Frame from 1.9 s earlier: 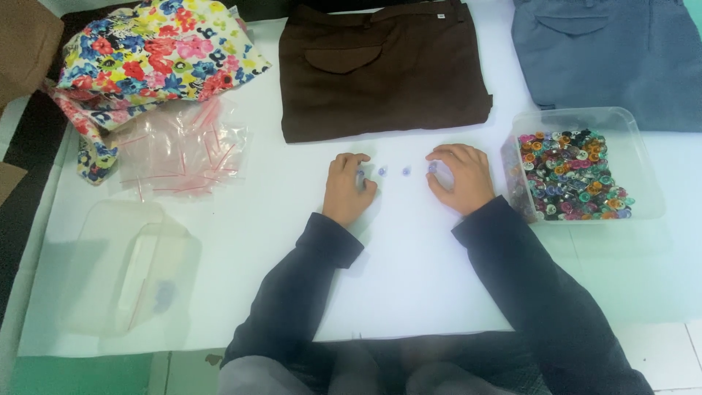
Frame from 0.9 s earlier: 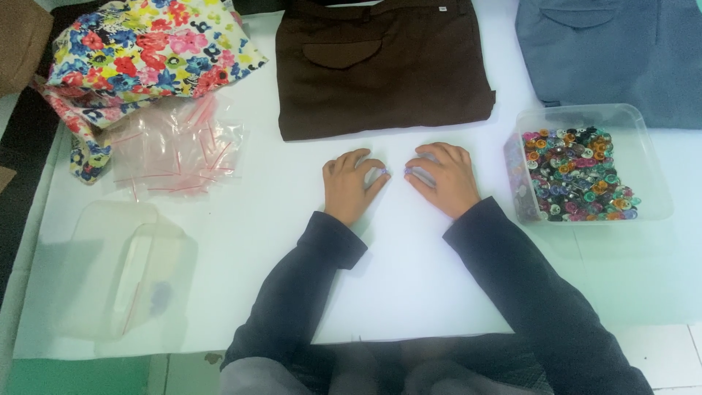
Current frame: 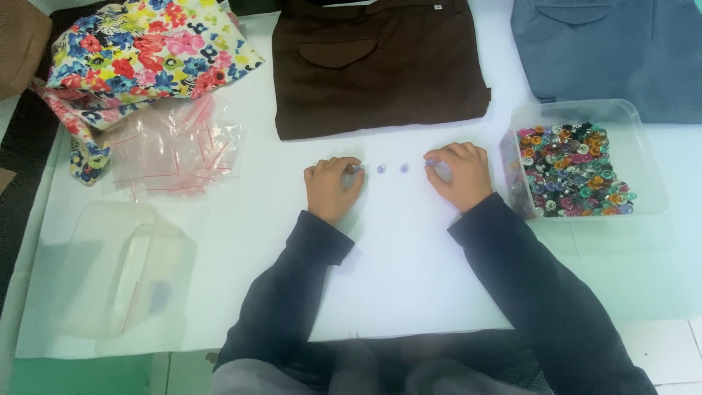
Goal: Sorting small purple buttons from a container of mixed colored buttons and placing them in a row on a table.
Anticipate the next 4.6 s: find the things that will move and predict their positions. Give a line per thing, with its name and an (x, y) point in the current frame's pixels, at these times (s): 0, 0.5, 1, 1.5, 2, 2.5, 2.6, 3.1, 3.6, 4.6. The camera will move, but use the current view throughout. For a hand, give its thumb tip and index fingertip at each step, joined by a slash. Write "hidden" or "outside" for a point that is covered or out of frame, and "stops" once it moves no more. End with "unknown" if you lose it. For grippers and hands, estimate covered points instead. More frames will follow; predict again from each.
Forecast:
left hand: (361, 174)/(359, 167) (357, 176)/(360, 168) (359, 176)/(361, 169) (358, 177)/(361, 168) (357, 177)/(360, 166) (358, 177)/(353, 155) (357, 177)/(351, 155) (365, 186)/(358, 162) (531, 201)/(539, 177) (531, 180)/(531, 161)
right hand: (425, 168)/(426, 160) (428, 167)/(426, 159) (429, 168)/(426, 160) (429, 168)/(426, 159) (430, 168)/(425, 156) (429, 172)/(425, 154) (428, 172)/(425, 156) (434, 187)/(432, 166) (547, 177)/(563, 149) (552, 181)/(554, 153)

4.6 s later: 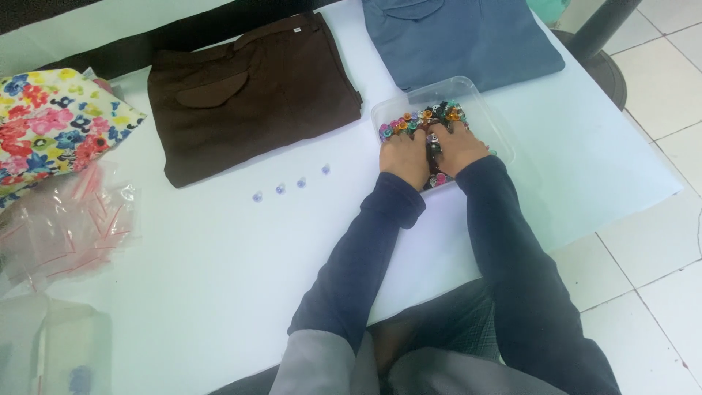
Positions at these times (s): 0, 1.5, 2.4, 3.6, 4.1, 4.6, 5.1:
small purple button: hidden hidden hidden (434, 132) (438, 128) (399, 131) (315, 190)
left hand: (421, 161)/(416, 143) (435, 159)/(433, 143) (433, 158)/(425, 140) (434, 137)/(431, 130) (437, 134)/(431, 131) (397, 138)/(392, 131) (315, 197)/(308, 189)
right hand: (438, 156)/(434, 131) (461, 138)/(451, 130) (449, 144)/(439, 125) (437, 138)/(430, 124) (440, 142)/(440, 119) (403, 139)/(397, 128) (319, 196)/(311, 189)

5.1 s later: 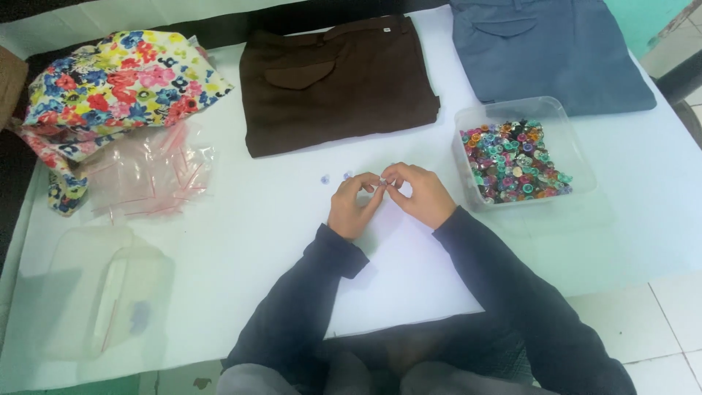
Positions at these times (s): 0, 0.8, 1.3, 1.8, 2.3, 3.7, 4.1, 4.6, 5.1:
small purple button: (385, 182) (400, 185) stops
left hand: (383, 189)/(379, 180) (393, 191)/(392, 185) (368, 179)/(365, 169) (366, 175)/(363, 170) (367, 175)/(365, 169) (345, 176)/(338, 172) (342, 176)/(337, 170) (366, 177)/(361, 168) (369, 171)/(363, 163)
right hand: (389, 188)/(383, 180) (403, 194)/(398, 182) (402, 189)/(398, 181) (405, 191)/(400, 181) (405, 192)/(398, 182) (391, 165)/(398, 159) (389, 166)/(397, 160) (395, 162)/(396, 160) (396, 164)/(396, 160)

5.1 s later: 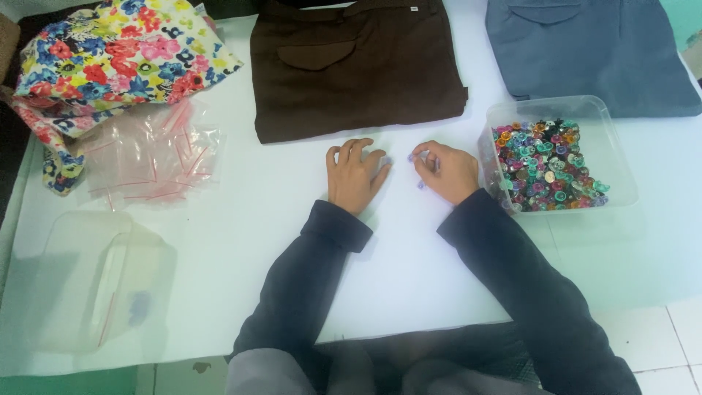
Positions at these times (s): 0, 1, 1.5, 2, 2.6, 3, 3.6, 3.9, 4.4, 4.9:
left hand: (386, 166)/(381, 156) (359, 166)/(359, 159) (360, 173)/(358, 162) (387, 168)/(379, 150) (382, 166)/(381, 158) (385, 169)/(384, 154) (444, 178)/(439, 151) (537, 198)/(531, 169) (527, 193)/(522, 150) (510, 179)/(516, 157)
right hand: (416, 160)/(416, 155) (420, 193)/(414, 184) (416, 191)/(410, 185) (417, 161)/(415, 148) (413, 160)/(411, 156) (414, 159)/(412, 152) (435, 181)/(433, 167) (548, 162)/(539, 139) (525, 182)/(530, 138) (523, 177)/(532, 138)

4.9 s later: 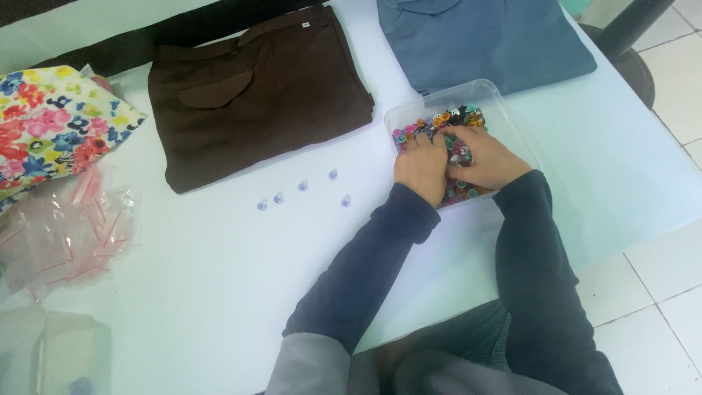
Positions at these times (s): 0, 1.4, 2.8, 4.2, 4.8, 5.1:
small purple button: hidden hidden (449, 149) (396, 183) (317, 203) (322, 210)
left hand: (434, 172)/(433, 150) (446, 161)/(434, 154) (434, 160)/(434, 145) (396, 187)/(394, 174) (316, 215)/(317, 201) (318, 217)/(322, 207)
right hand: (438, 171)/(440, 129) (453, 141)/(441, 125) (452, 155)/(446, 145) (398, 189)/(395, 179) (329, 214)/(321, 198) (342, 211)/(336, 192)

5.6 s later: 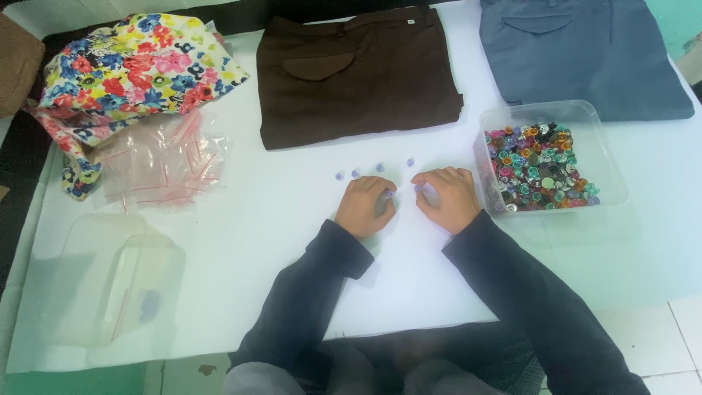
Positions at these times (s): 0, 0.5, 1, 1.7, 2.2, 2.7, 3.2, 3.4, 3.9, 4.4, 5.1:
left hand: (390, 201)/(395, 192) (388, 200)/(393, 190) (388, 200)/(393, 191) (385, 195)/(393, 176) (506, 186)/(516, 163) (505, 166)/(503, 146) (500, 163)/(497, 155) (510, 161)/(499, 158) (534, 149)/(529, 142) (535, 149)/(534, 139) (546, 149)/(536, 151)
right hand: (417, 194)/(413, 182) (415, 196)/(411, 184) (417, 195)/(411, 184) (414, 196)/(413, 180) (532, 166)/(524, 148) (520, 169)/(512, 136) (516, 167)/(515, 148) (523, 165)/(520, 145) (553, 138)/(551, 135) (554, 141)/(545, 131) (542, 156)/(539, 141)

